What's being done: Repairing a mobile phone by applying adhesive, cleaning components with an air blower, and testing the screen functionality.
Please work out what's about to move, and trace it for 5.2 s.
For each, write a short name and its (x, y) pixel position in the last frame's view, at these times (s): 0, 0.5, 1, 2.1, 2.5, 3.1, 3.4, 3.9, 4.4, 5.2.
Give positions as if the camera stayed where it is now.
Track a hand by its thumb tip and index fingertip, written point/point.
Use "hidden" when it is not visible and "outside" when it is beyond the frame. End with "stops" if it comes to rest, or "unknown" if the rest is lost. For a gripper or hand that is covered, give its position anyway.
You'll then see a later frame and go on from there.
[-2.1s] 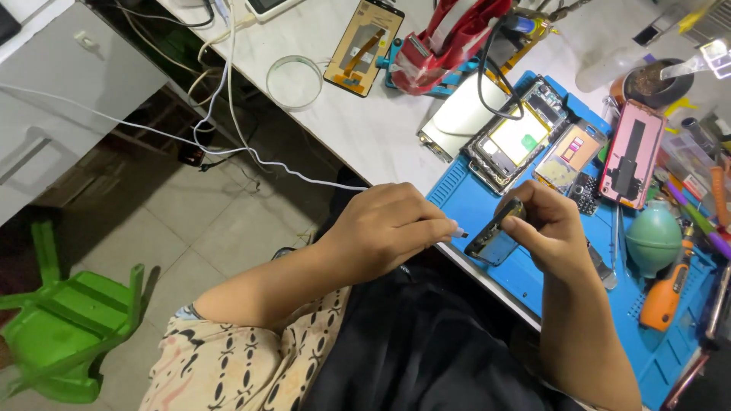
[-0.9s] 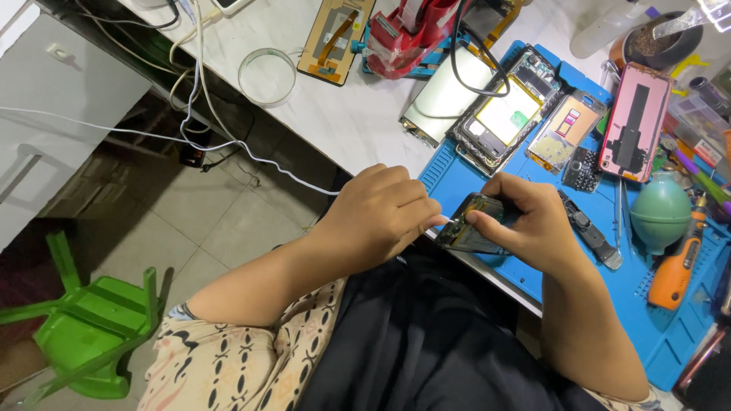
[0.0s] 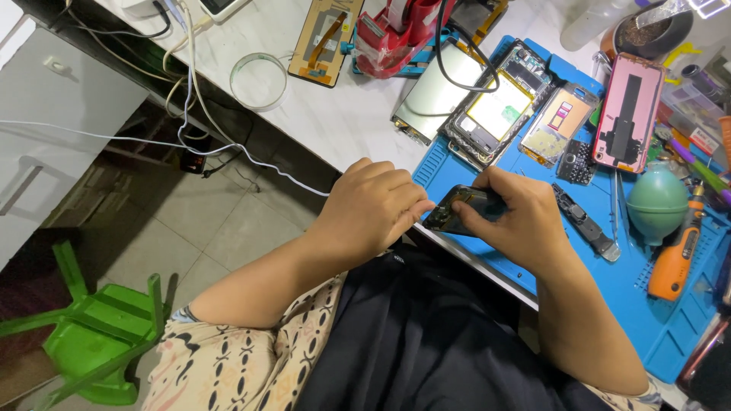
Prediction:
black Vivo smartphone with open back: (466, 209) (466, 205) (466, 206) (467, 202) (467, 201) (470, 201) (470, 201) (471, 201) (478, 207) (487, 145)
white charging cable: (250, 160) (254, 160) (257, 160) (260, 162) (260, 161) (264, 161) (264, 162) (269, 162) (251, 164) (249, 175)
left hand: (430, 203)/(421, 203) (432, 204)/(425, 201) (434, 207)/(428, 204) (420, 195)/(415, 195) (423, 199)/(420, 198) (424, 196)/(419, 197) (425, 198)/(421, 197) (431, 198)/(426, 197) (416, 189)/(429, 178) (430, 196)/(443, 156)
right hand: (456, 205)/(478, 202) (455, 201)/(477, 198) (454, 201)/(476, 198) (457, 198)/(479, 192) (455, 198)/(477, 193) (457, 198)/(480, 191) (456, 199)/(479, 193) (458, 197)/(481, 192) (443, 227)/(464, 223) (455, 214)/(474, 192)

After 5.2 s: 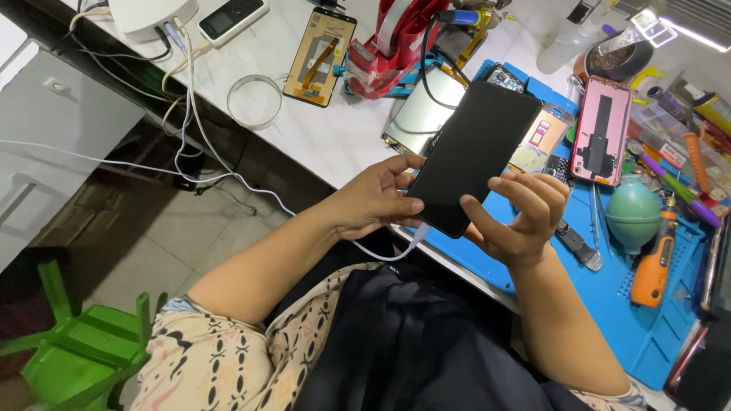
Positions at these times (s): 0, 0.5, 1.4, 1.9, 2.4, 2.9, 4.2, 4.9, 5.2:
black Vivo smartphone with open back: (473, 158) (455, 112) (484, 122) (486, 121) (493, 122) (506, 127) (494, 123) (501, 150) (501, 149)
white charging cable: (249, 187) (253, 180) (264, 182) (264, 183) (269, 185) (271, 184) (300, 189) (304, 183) (304, 183)
left hand: (422, 205)/(433, 168) (422, 182)/(414, 140) (441, 186)/(437, 145) (440, 189)/(437, 147) (443, 189)/(441, 147) (450, 186)/(451, 145) (500, 197)/(467, 105) (490, 209)/(475, 126) (490, 209)/(475, 125)
right hand: (446, 222)/(462, 201) (473, 191)/(501, 145) (459, 197)/(485, 165) (461, 197)/(484, 173) (465, 197)/(488, 174) (457, 196)/(477, 177) (469, 189)/(487, 184) (514, 173)/(520, 167) (514, 173)/(521, 168)

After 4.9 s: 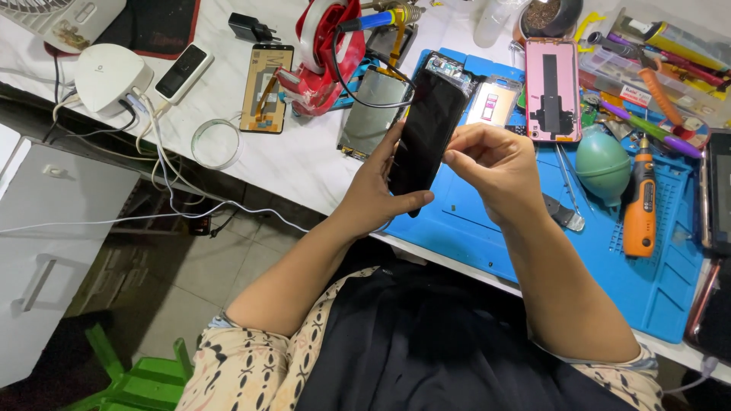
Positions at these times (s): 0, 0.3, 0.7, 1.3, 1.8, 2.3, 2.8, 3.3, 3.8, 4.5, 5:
black Vivo smartphone with open back: (426, 137) (426, 136) (425, 131) (430, 129) (430, 125) (427, 122) (428, 123) (434, 123) (433, 122) (433, 122) (421, 124)
white charging cable: (248, 210) (249, 210) (248, 209) (252, 207) (252, 208) (247, 209) (239, 210) (234, 211) (232, 213) (238, 214) (240, 218)
left hand: (431, 196)/(402, 119) (431, 195)/(402, 119) (430, 193)/(399, 113) (432, 194)/(403, 111) (431, 190)/(402, 107) (426, 184)/(390, 102) (420, 186)/(388, 101) (418, 182)/(388, 99) (421, 182)/(389, 98) (424, 184)/(392, 100) (391, 167)/(423, 124)

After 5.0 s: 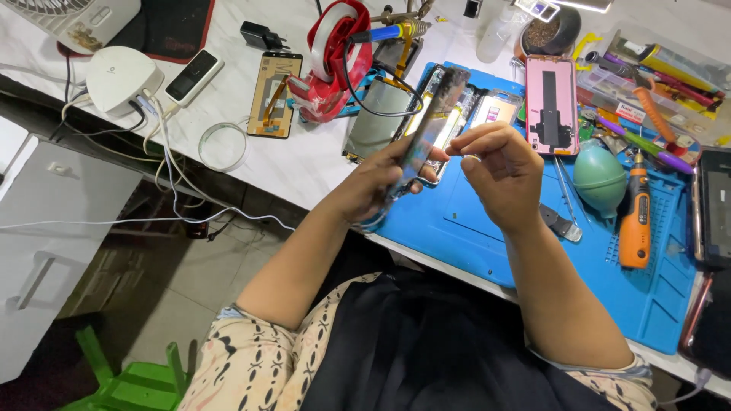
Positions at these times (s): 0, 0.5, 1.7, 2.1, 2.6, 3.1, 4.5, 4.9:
left hand: (398, 172)/(429, 131) (368, 147)/(434, 142) (376, 149)/(439, 152) (433, 185)/(400, 109) (438, 183)/(403, 108) (434, 188)/(407, 111) stops
right hand: (459, 155)/(463, 154) (476, 136)/(477, 133) (458, 140)/(470, 109) (439, 153)/(441, 145) (448, 148)/(450, 145) (448, 152)/(453, 150) stops

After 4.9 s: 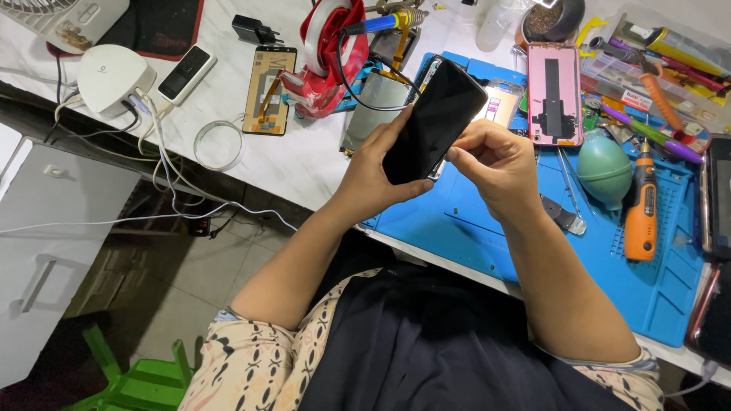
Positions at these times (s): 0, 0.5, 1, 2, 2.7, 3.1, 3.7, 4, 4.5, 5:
black Vivo smartphone with open back: (433, 123) (433, 123) (432, 124) (431, 124) (430, 124) (444, 116) (448, 113) (463, 106) (625, 111) (545, 96)
left hand: (432, 188)/(408, 105) (430, 188)/(406, 105) (433, 188)/(406, 103) (430, 187)/(404, 104) (429, 186)/(404, 102) (433, 168)/(404, 95) (391, 180)/(384, 144) (394, 176)/(397, 166) (402, 181)/(410, 165) (420, 184)/(425, 170)
right hand: (446, 151)/(450, 149) (446, 151)/(451, 150) (447, 152)/(451, 150) (446, 153)/(451, 151) (445, 151)/(449, 151) (437, 143)/(440, 124) (456, 128)/(461, 120) (477, 121)/(480, 112) (604, 110)/(587, 75) (546, 127)/(543, 98)

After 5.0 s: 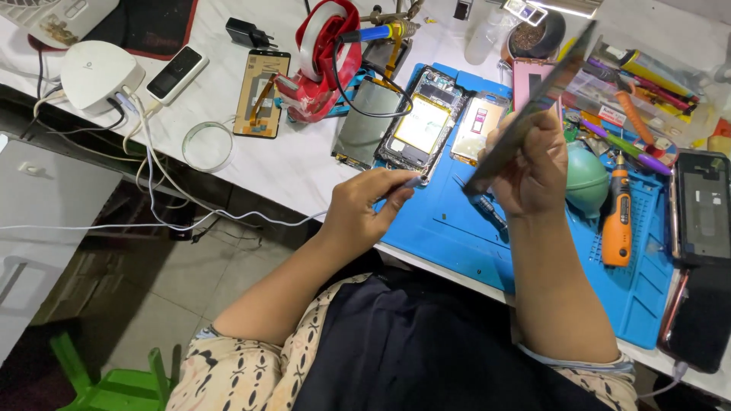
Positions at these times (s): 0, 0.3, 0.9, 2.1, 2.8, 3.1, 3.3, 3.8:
black Vivo smartphone with open back: (531, 108) (463, 118) (446, 127) (448, 117) (446, 128) (442, 130) (439, 125) (436, 118)
white charging cable: (236, 218) (236, 213) (224, 225) (224, 222) (227, 221) stops
left hand: (414, 189)/(418, 176) (400, 186)/(407, 184) (399, 182)/(413, 173) (385, 171)/(381, 166) (369, 185)/(372, 165) (368, 184)/(371, 169) (361, 168)/(366, 158) (360, 158)/(364, 149)
right hand: (532, 138)/(529, 110) (476, 134)/(485, 115) (462, 126)/(451, 117) (458, 132)/(471, 116) (458, 129)/(466, 124) (451, 132)/(460, 128) (450, 133)/(452, 130) (461, 139)/(473, 124)

